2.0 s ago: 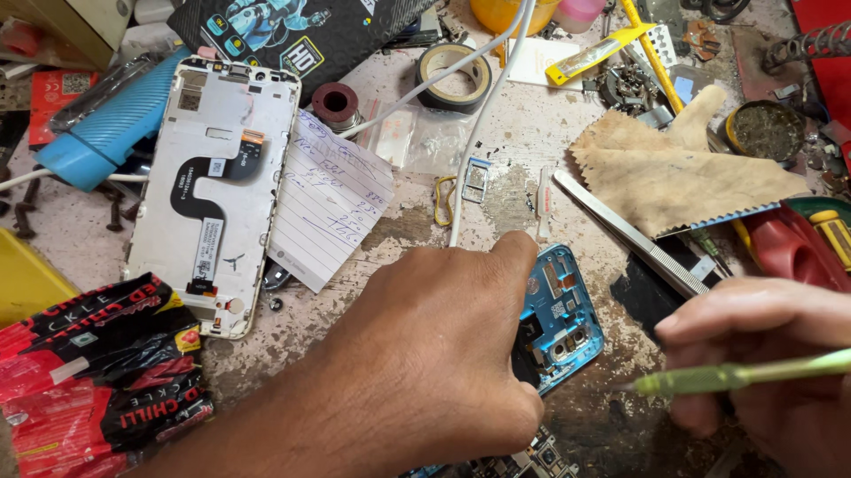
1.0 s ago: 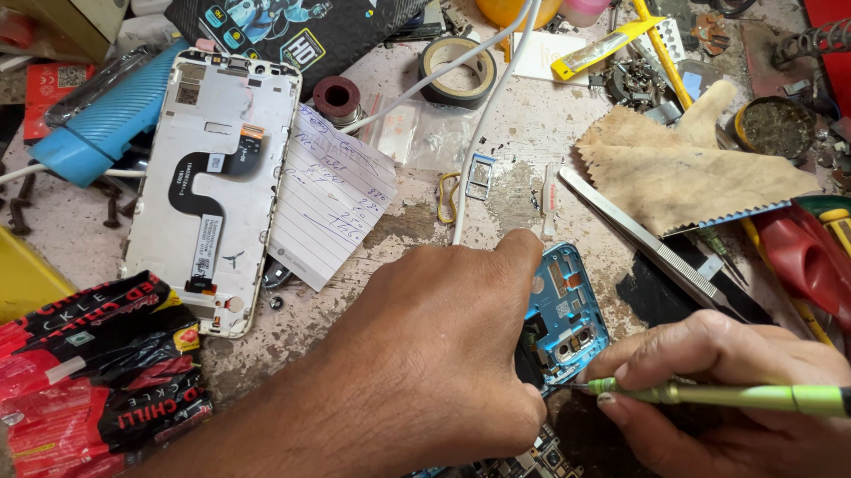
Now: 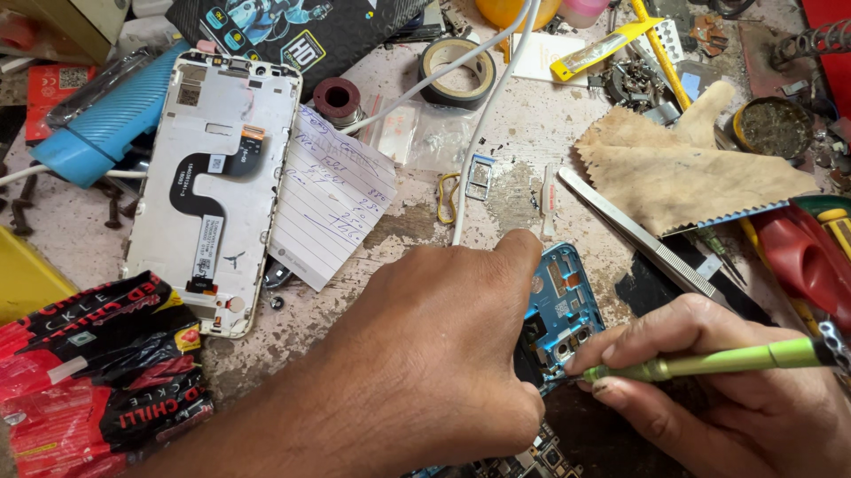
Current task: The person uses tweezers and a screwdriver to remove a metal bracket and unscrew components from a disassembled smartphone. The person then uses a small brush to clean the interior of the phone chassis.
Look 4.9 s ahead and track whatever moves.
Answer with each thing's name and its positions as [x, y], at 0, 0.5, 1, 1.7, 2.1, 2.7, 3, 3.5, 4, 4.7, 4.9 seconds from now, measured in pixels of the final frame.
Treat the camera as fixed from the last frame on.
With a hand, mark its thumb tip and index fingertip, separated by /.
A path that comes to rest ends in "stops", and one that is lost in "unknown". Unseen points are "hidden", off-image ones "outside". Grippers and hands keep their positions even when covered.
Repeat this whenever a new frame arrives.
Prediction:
green precision screwdriver: [702, 364] [724, 343] [729, 325] [717, 309] [740, 310] [609, 367] [611, 374] [721, 324] [708, 398] [709, 410] [713, 409]
left hand: [497, 385]/[496, 302] [502, 384]/[502, 292] [520, 399]/[502, 289] [527, 401]/[497, 294] [524, 401]/[499, 294] [505, 393]/[500, 294] [502, 392]/[506, 284] [506, 395]/[500, 304] [514, 395]/[501, 299] [505, 390]/[506, 286] [506, 392]/[503, 288]
right hand: [612, 386]/[620, 362] [630, 365]/[636, 345] [623, 355]/[640, 336] [628, 345]/[633, 338] [671, 349]/[641, 350] [588, 396]/[569, 353] [587, 401]/[566, 360] [700, 346]/[648, 364] [631, 402]/[612, 380] [623, 424]/[609, 385] [622, 421]/[607, 381]

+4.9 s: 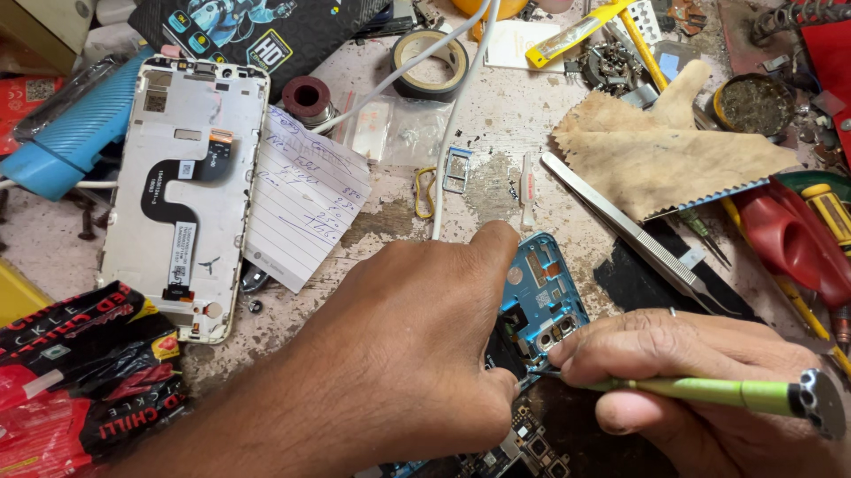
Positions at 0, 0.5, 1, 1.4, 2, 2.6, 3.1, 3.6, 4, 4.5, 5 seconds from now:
green precision screwdriver: [691, 389] [705, 370] [643, 349] [621, 347] [622, 358] [616, 360] [607, 366] [608, 378] [611, 362] stops
right hand: [602, 406]/[588, 367] [620, 367]/[591, 339] [603, 393]/[638, 356] [614, 388]/[612, 364] [591, 408]/[620, 372] [590, 409]/[604, 374] [595, 399]/[601, 377] [591, 427]/[599, 390] [592, 395]/[596, 373] [590, 418]/[599, 372] [601, 411]/[605, 374]

